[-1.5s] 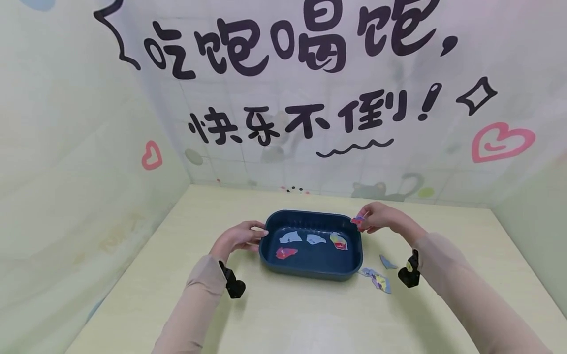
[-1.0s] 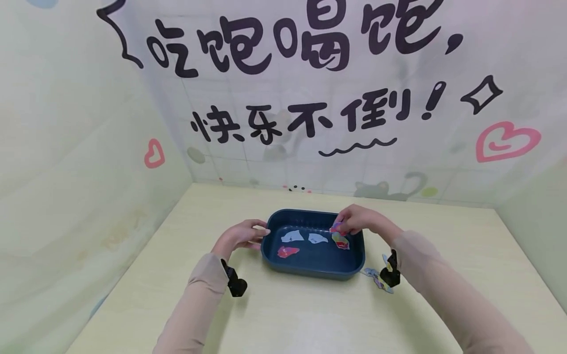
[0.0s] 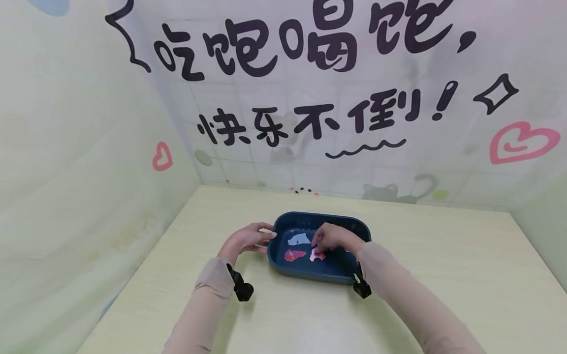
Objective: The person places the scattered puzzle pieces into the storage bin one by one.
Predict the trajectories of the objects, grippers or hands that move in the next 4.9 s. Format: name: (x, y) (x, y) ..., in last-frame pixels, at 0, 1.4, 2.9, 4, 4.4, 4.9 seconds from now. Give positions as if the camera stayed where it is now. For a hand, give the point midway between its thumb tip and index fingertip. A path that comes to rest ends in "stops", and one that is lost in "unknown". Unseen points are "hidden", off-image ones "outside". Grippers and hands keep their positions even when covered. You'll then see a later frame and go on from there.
light blue triangular puzzle piece: (399, 266) (399, 266) (400, 265) (392, 249) (385, 238) (360, 237)
right hand: (305, 247) (370, 231) (388, 266) (381, 251) (374, 239) (347, 236)

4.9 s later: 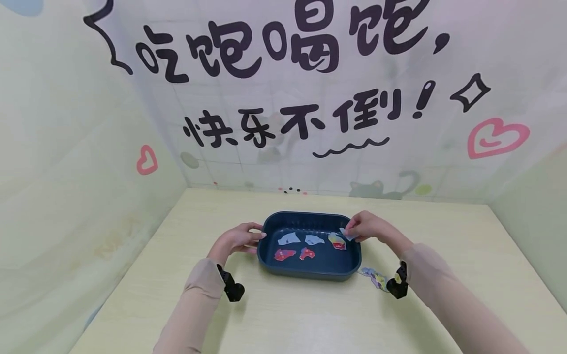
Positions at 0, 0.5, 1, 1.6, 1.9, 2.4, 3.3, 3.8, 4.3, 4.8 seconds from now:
light blue triangular puzzle piece: (347, 234) (328, 244) (322, 252) stops
large blue and yellow puzzle piece: (377, 279) (377, 279) (377, 279) (377, 279) (377, 279) (377, 279) (379, 277) (380, 277) (390, 253) (383, 235)
right hand: (335, 233) (320, 243) (313, 246) (319, 231) (333, 225) (351, 233) (364, 277) (365, 275) (373, 250) (364, 230)

